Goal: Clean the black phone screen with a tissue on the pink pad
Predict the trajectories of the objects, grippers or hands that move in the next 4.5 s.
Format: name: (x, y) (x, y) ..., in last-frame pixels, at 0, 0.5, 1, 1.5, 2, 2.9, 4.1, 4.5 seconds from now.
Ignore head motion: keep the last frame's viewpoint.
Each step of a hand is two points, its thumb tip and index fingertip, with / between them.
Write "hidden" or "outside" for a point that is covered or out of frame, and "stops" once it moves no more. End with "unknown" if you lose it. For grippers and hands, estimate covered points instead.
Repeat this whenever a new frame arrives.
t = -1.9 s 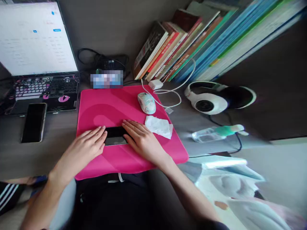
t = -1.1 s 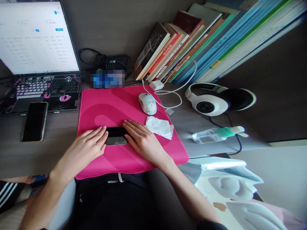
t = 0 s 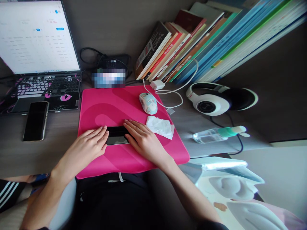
right hand: (127, 135)/(121, 124) (126, 135)/(121, 124) (126, 135)/(121, 124) (127, 135)/(121, 124) (127, 135)/(121, 124) (127, 135)/(121, 124) (128, 143)/(126, 121) (129, 142)/(127, 122)

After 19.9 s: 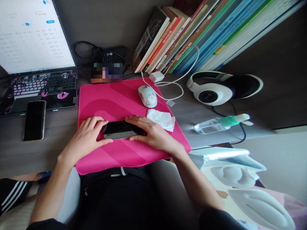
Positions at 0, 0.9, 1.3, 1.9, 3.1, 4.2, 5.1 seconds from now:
right hand: (129, 138)/(122, 120) (136, 136)/(130, 115) (136, 135)/(130, 116) (138, 135)/(130, 119) (139, 134)/(130, 116) (138, 136)/(132, 115) (138, 136)/(131, 116)

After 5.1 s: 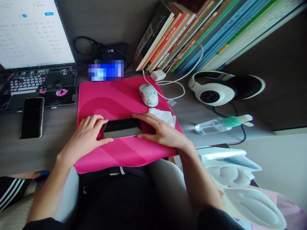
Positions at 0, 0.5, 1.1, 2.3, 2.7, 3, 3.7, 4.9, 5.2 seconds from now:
white tissue: (163, 117) (163, 117) (163, 117) (158, 116) (136, 131) (132, 122) (131, 131) (117, 131) (115, 133)
left hand: (112, 139)/(108, 121) (112, 139)/(109, 122) (112, 139)/(108, 122) (112, 141)/(108, 122) (111, 138)/(107, 122) (111, 138)/(108, 122) (111, 138)/(108, 122) (107, 139)/(107, 124) (103, 137)/(105, 124)
right hand: (138, 135)/(131, 115) (139, 135)/(131, 115) (138, 135)/(130, 116) (163, 121)/(155, 118) (135, 146)/(132, 130) (124, 143)/(126, 121) (121, 153)/(124, 128) (111, 152)/(112, 130) (106, 158)/(109, 133)

